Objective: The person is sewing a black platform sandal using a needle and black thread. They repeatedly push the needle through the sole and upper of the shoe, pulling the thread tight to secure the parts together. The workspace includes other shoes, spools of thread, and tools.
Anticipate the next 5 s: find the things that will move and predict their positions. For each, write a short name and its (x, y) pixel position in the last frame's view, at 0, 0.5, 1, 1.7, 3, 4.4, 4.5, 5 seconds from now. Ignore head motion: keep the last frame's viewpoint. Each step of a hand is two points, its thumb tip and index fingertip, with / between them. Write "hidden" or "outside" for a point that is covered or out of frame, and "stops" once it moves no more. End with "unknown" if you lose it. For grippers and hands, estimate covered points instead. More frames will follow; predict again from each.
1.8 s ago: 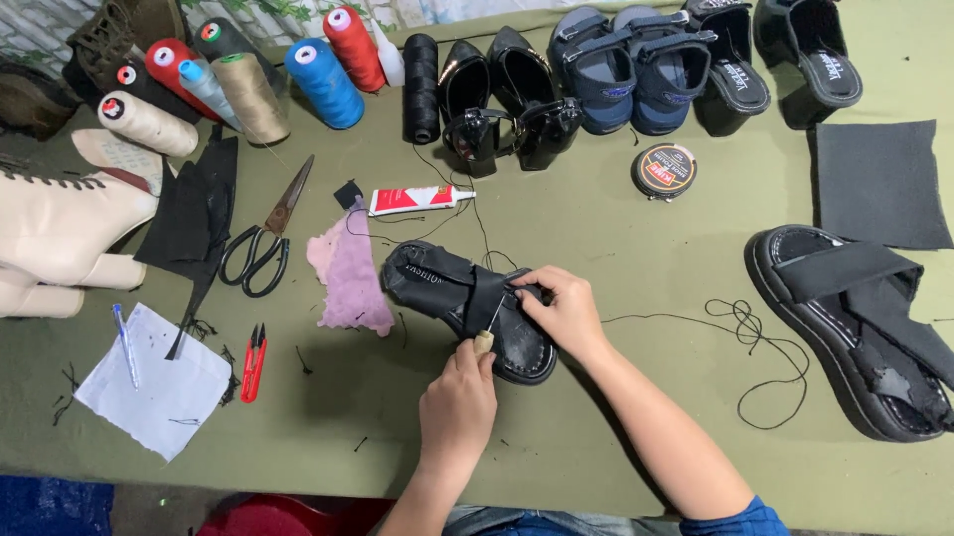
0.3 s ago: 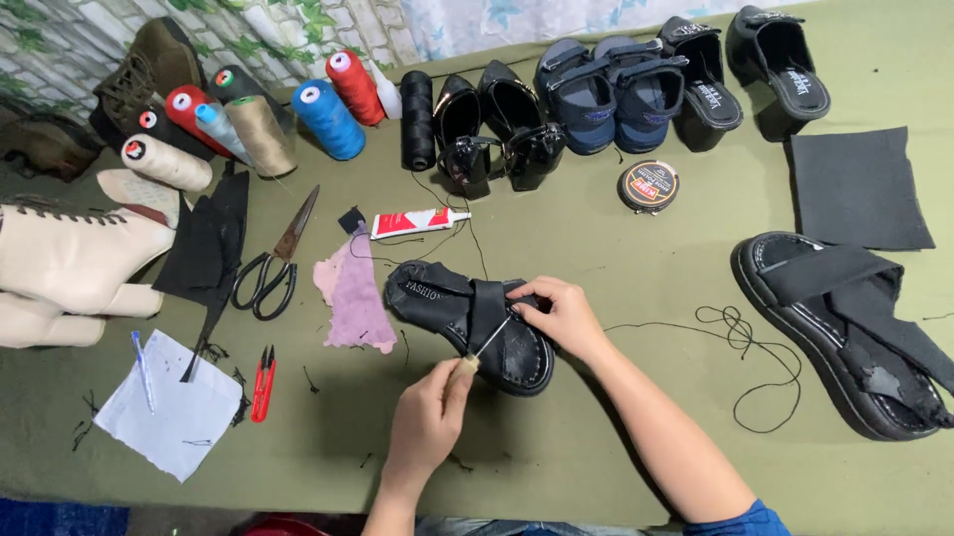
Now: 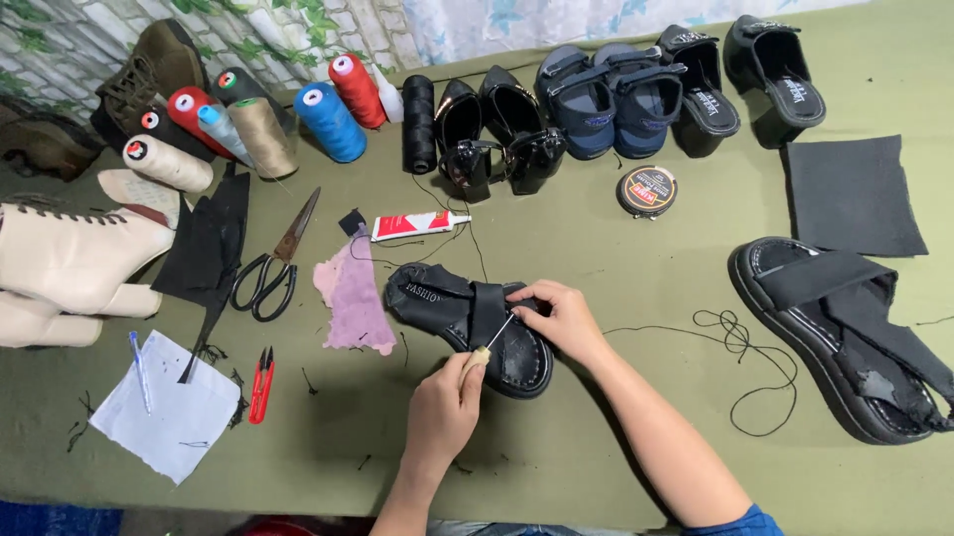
black platform sandal: (470, 328) (471, 326) (472, 323) (475, 342) (403, 354) (433, 350) stops
wooden-handled sewing awl: (481, 353) (414, 375) (451, 330) (489, 281) (387, 361) (430, 353) (431, 353) (441, 351)
long black thread: (736, 342) (741, 340) (741, 341) (740, 341) (677, 337) stops
left hand: (477, 367)/(481, 365) (406, 395)/(432, 378) unknown
right hand: (516, 311)/(509, 302) (517, 311)/(510, 302) (518, 308)/(513, 298) (565, 274)/(551, 273) (480, 361)/(487, 372) (495, 353)/(497, 360) (494, 353)/(492, 358) (502, 327)/(495, 339)

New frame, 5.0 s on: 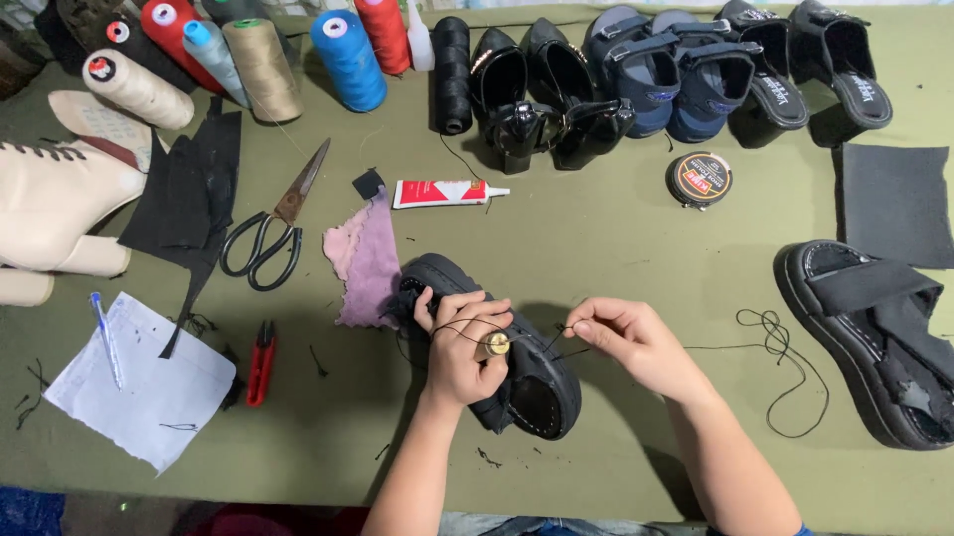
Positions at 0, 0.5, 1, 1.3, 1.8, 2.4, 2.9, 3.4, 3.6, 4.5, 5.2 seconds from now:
long black thread: (769, 342) (770, 345) (767, 339) (773, 344) (768, 340) (761, 328) (758, 334) (763, 339) (762, 338) (790, 342) (773, 334)
right hand: (575, 322)/(565, 335) (561, 321)/(550, 339) (588, 308)/(569, 292) (573, 373)/(557, 325) (562, 366)/(573, 377) (573, 353)/(575, 358) (586, 342)/(585, 352) (562, 323)/(564, 338) (555, 326)/(560, 338) (712, 291)/(700, 320) (591, 361)/(588, 350)

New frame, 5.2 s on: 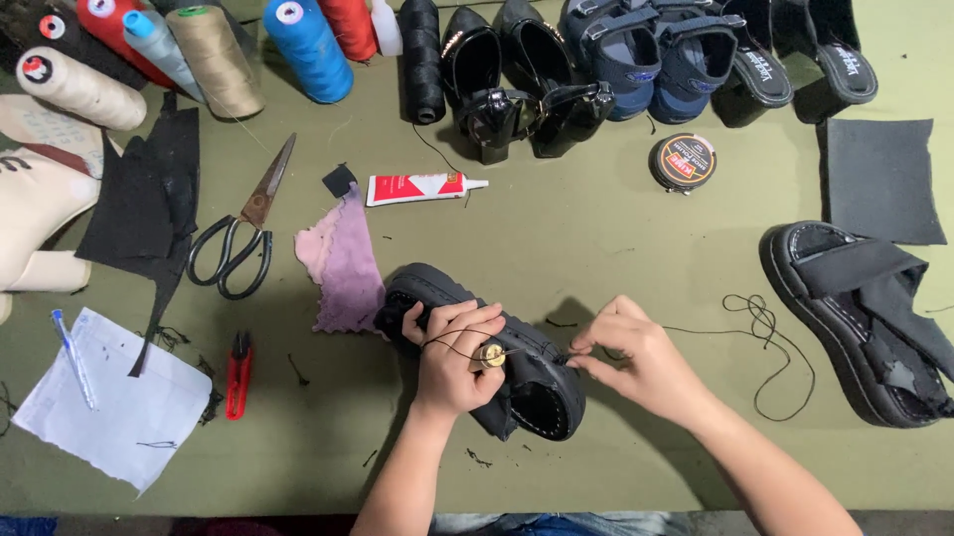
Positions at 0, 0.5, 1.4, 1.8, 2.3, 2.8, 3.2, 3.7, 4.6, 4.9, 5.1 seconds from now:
black platform sandal: (484, 351) (490, 349) (488, 348) (493, 349) (500, 343) (497, 331) (495, 326) (500, 330) (483, 343) stops
wooden-handled sewing awl: (492, 356) (495, 355) (475, 355) (431, 449) (515, 400) (530, 426) (531, 364) (532, 381) (544, 464) (536, 454) (536, 452)
long black thread: (760, 331) (766, 327) (734, 322) (746, 327) (752, 332) (745, 333) (745, 333) (742, 331) (728, 324) stops
left hand: (490, 357)/(507, 324) (490, 354)/(511, 322) (480, 352)/(493, 332) (412, 444)/(434, 427) (515, 404)/(501, 386) (518, 421)/(532, 399) (515, 367)/(523, 331) (537, 367)/(530, 364) (545, 436)/(527, 435) (532, 423)/(524, 428) (531, 422)/(524, 427)
right hand: (576, 363)/(574, 352) (571, 359)/(577, 362) (543, 386)/(547, 328) (561, 383)/(556, 330) (561, 379)/(574, 337) (566, 350)/(578, 315) (559, 350)/(577, 319) (555, 360)/(575, 328) (552, 366)/(561, 338) stops

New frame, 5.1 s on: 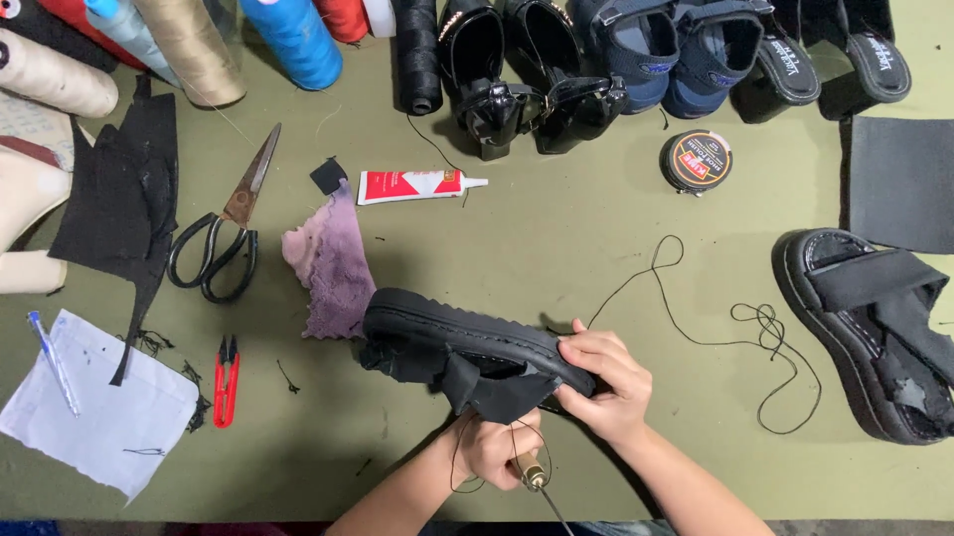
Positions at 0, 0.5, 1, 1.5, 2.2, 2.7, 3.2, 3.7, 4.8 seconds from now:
black platform sandal: (480, 354) (481, 355) (491, 346) (503, 374) (498, 380) (489, 394) (476, 395) (478, 400) (472, 391)
wooden-handled sewing awl: (534, 475) (534, 474) (332, 484) (359, 376) (314, 372) (241, 412) (483, 498) (491, 485) (494, 483)
long black thread: (735, 337) (735, 337) (749, 350) (741, 342) stops
left hand: (529, 444)/(521, 448) (526, 444)/(515, 452) (383, 493)/(385, 493) (365, 416)/(381, 391) (313, 395)/(298, 396) (270, 439)/(253, 421) (485, 522)/(480, 463) (492, 504)/(485, 455) (493, 493)/(513, 460)
right hand: (554, 377)/(563, 352) (556, 373)/(564, 350) (571, 351)/(583, 322) (573, 386)/(612, 310) (568, 420)/(591, 378) (551, 450)/(557, 400) (548, 459)/(555, 402) (546, 463)/(556, 354) (538, 450)/(523, 381)

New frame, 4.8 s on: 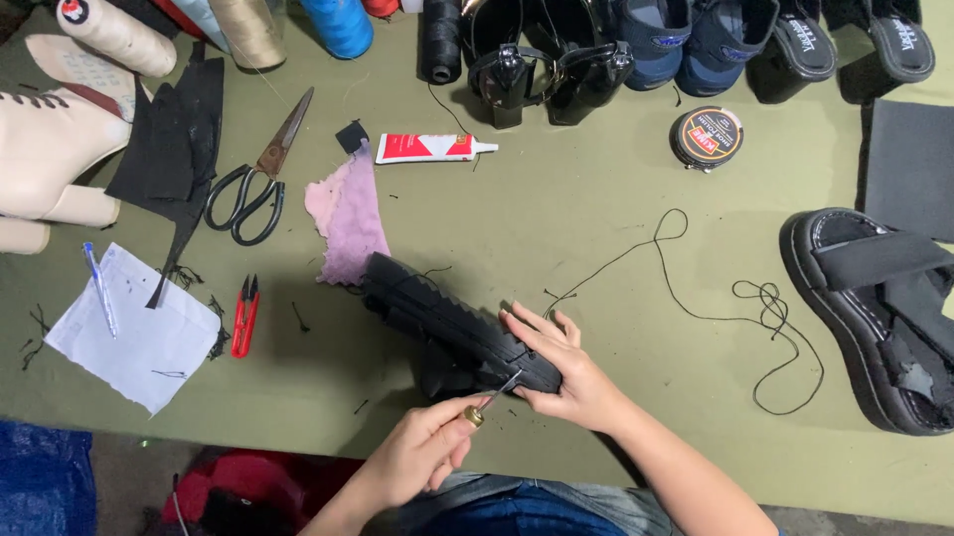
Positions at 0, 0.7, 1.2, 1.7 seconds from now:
wooden-handled sewing awl: (473, 415) (421, 419) (517, 393) (418, 409)
left hand: (469, 421)/(494, 399) (430, 422)/(454, 410) (511, 389)/(506, 378) (475, 436)/(462, 455)

